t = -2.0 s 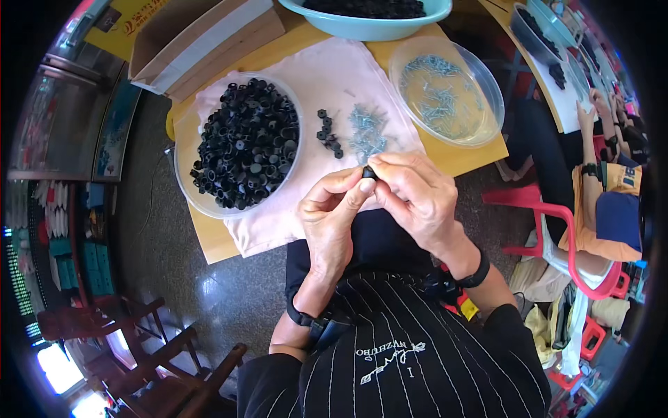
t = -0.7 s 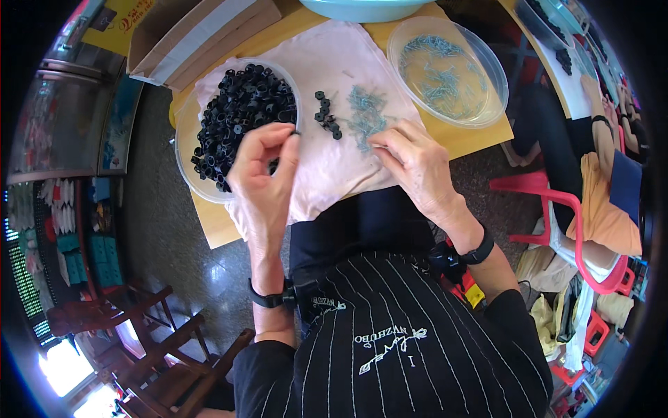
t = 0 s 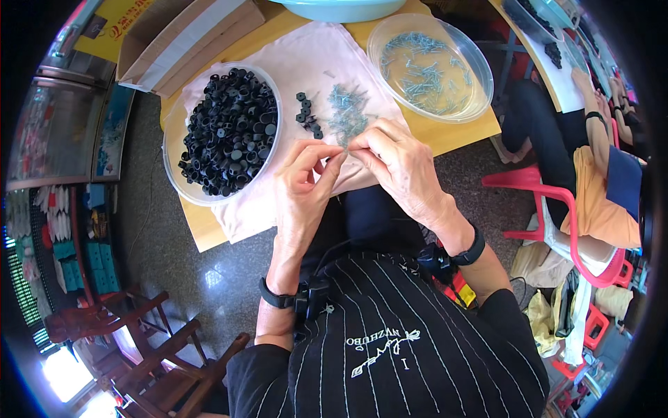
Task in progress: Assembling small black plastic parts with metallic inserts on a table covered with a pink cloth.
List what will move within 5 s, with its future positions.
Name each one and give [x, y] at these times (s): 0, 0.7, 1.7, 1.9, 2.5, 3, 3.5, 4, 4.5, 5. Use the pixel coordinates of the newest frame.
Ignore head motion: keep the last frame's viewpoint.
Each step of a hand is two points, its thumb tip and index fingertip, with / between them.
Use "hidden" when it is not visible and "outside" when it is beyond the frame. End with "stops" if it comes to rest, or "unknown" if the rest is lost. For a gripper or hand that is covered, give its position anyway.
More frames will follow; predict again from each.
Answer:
black plastic plug: hidden hidden hidden hidden [331, 160] [331, 160] [331, 160] [332, 165] [340, 171] [330, 159]
black plastic plug: hidden [321, 135] [343, 160] [348, 164] [352, 169] [351, 172] [362, 157] [365, 168] [358, 168] [356, 156]
small metal spring: [345, 149] [329, 164] [332, 161] [336, 164] [344, 168] [346, 172] [352, 161] [354, 173] [350, 171] [346, 162]
left hand: [343, 161]/[338, 150] [325, 175]/[322, 170] [329, 175]/[323, 167] [336, 177]/[331, 170] [338, 178]/[336, 168] [341, 181]/[337, 170] [322, 180]/[312, 152] [334, 176]/[324, 162] [329, 178]/[330, 160] [329, 167]/[329, 155]
right hand: [359, 152]/[362, 149] [328, 142]/[329, 128] [347, 171]/[345, 153] [351, 174]/[350, 158] [367, 168]/[353, 156] [364, 176]/[352, 164] [369, 165]/[362, 151] [371, 177]/[365, 159] [371, 175]/[359, 159] [366, 164]/[358, 148]

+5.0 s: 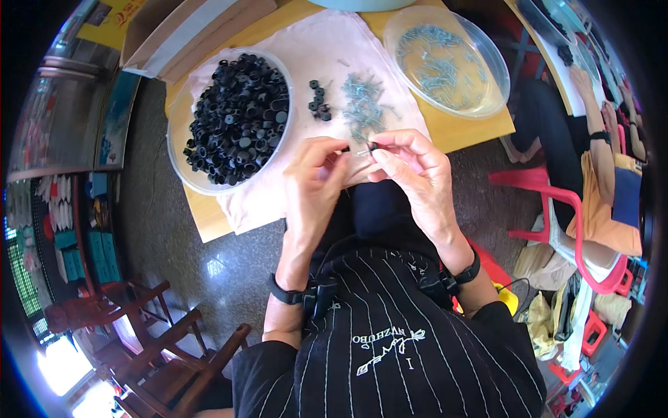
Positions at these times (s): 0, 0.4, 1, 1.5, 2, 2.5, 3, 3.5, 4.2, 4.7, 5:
black plastic plug: [373, 147] [392, 144] [387, 155] [401, 177] [388, 213] [361, 210] [362, 209] [354, 213] [354, 206] [356, 205] [358, 199]
black plastic cap: hidden hidden hidden [339, 161] [357, 211] [339, 219] [338, 210] [343, 208] [347, 207] [350, 209] [354, 206]
small metal spring: [362, 153] [369, 155] [379, 160] [391, 180] [374, 216] [350, 217] [351, 215] [347, 215] hidden hidden hidden
left hand: [343, 158]/[344, 145] [283, 138]/[279, 123] [261, 116]/[247, 110] [331, 167]/[327, 154] [342, 222]/[347, 192] [337, 234]/[324, 204] [325, 221]/[336, 196] [331, 220]/[333, 196] [345, 221]/[338, 202] [349, 220]/[343, 203] [353, 219]/[347, 204]
right hand: [383, 156]/[375, 139] [399, 152]/[393, 137] [396, 162]/[391, 149] [407, 190]/[402, 169] [397, 225]/[394, 198] [372, 218]/[361, 194] [373, 224]/[367, 199] [365, 222]/[360, 201] [365, 214]/[357, 197] [369, 210]/[361, 197] [367, 207]/[366, 193]

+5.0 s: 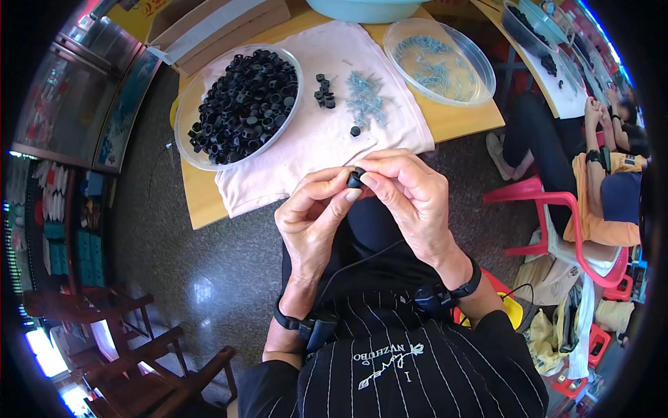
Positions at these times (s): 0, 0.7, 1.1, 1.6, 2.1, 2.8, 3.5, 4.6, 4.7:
black plastic plug: [358, 173] [358, 178] [362, 177] [366, 168] [376, 167] hidden hidden hidden hidden
black plastic cap: [354, 181] [355, 184] [359, 182] [363, 173] [373, 171] hidden hidden hidden hidden
small metal spring: hidden hidden hidden hidden hidden hidden [344, 115] [340, 139] [339, 138]
left hand: [353, 197]/[347, 178] [353, 200]/[344, 180] [361, 197]/[354, 179] [362, 188]/[355, 171] [368, 185]/[363, 167] [363, 147]/[356, 135] [337, 118]/[336, 111] [327, 128]/[328, 128] [324, 129]/[326, 128]
right hand: [367, 180]/[366, 166] [368, 190]/[367, 170] [371, 188]/[367, 165] [374, 180]/[369, 156] [380, 184]/[380, 162] outside [372, 144]/[368, 133] [356, 150]/[350, 135] [356, 148]/[349, 134]

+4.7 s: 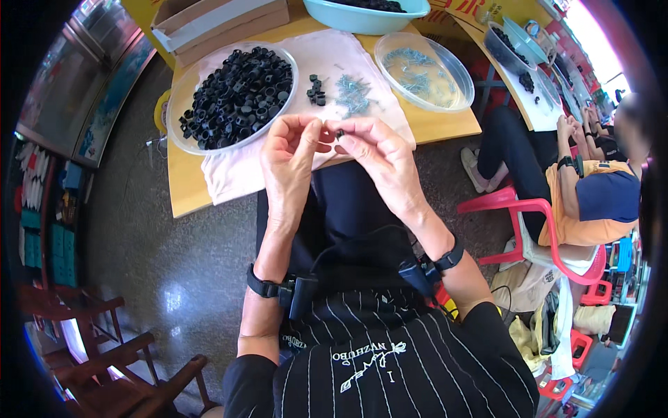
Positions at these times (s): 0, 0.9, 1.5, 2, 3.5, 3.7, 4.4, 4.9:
black plastic plug: [339, 134] [343, 143] [341, 158] [350, 154] [397, 144] [400, 154] [373, 157] [369, 162]
black plastic cap: hidden hidden hidden hidden [361, 152] [368, 155] [351, 160] [360, 167]
small metal spring: [328, 132] [333, 147] hidden hidden [388, 147] [390, 155] [363, 157] hidden
left hand: [315, 121]/[316, 123] [331, 156]/[324, 144] [329, 166]/[322, 143] [341, 167]/[326, 138] [357, 163]/[354, 135] [358, 165]/[358, 138] [339, 168]/[343, 145] [355, 179]/[351, 157]
right hand: [345, 141]/[338, 128] [358, 142]/[339, 135] [353, 165]/[339, 152] [362, 157]/[347, 143] [412, 152]/[397, 136] [409, 163]/[402, 142] [380, 170]/[382, 144] [380, 176]/[380, 151]

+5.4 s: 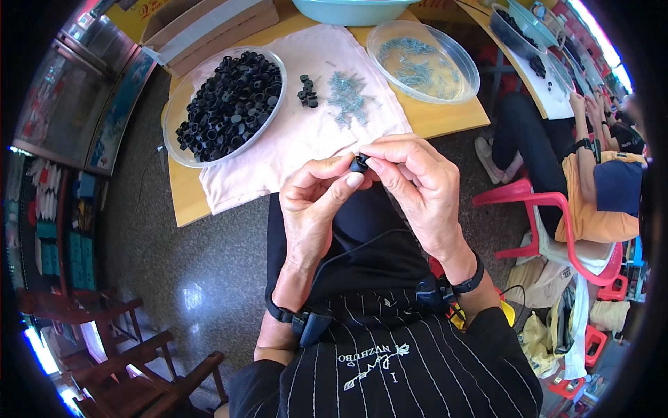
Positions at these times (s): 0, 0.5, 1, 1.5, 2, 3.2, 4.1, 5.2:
black plastic plug: [361, 160] [356, 158] [350, 120] hidden hidden hidden hidden hidden
black plastic cap: [357, 166] [355, 165] [348, 122] hidden hidden hidden hidden hidden
black plastic plug: hidden hidden hidden hidden [323, 115] [374, 129] [365, 137] [365, 140]
left hand: [354, 181]/[349, 160] [352, 179]/[347, 163] [337, 143]/[335, 130] [308, 113]/[304, 104] [320, 124]/[317, 110] [325, 123]/[320, 121] [341, 139]/[339, 127] [267, 131]/[259, 118]
right hand: [374, 169]/[371, 150] [367, 173]/[364, 153] [360, 127]/[362, 114] outside [348, 123]/[347, 118] [379, 136]/[376, 127] [382, 138]/[365, 130] [380, 141]/[368, 135]

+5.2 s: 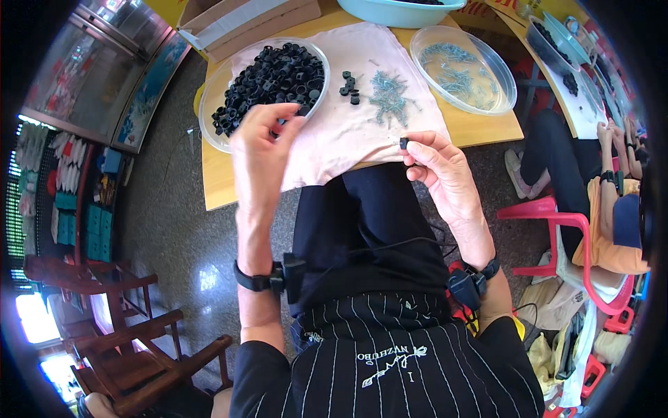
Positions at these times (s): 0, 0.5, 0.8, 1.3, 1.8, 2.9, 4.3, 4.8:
black plastic plug: [404, 143] [397, 152] [402, 165] [410, 171] [408, 166] [394, 170] [393, 170] [384, 149]
black plastic cap: hidden hidden [381, 166] [385, 172] [389, 173] [387, 174] [388, 174] [382, 153]
small metal spring: [395, 145] [387, 154] [390, 168] [400, 174] [400, 169] hidden hidden hidden
left hand: [307, 124]/[300, 110] [310, 127]/[301, 108] [383, 180]/[382, 149] [383, 186]/[380, 159] [384, 188]/[379, 163] [384, 191]/[379, 169] [387, 188]/[381, 177] [384, 165]/[375, 148]
right hand: [419, 146]/[407, 138] [406, 158]/[398, 145] [408, 176]/[404, 152] [422, 178]/[414, 161] [419, 174]/[412, 157] [405, 185]/[407, 161] [400, 185]/[400, 165] [394, 160]/[395, 145]

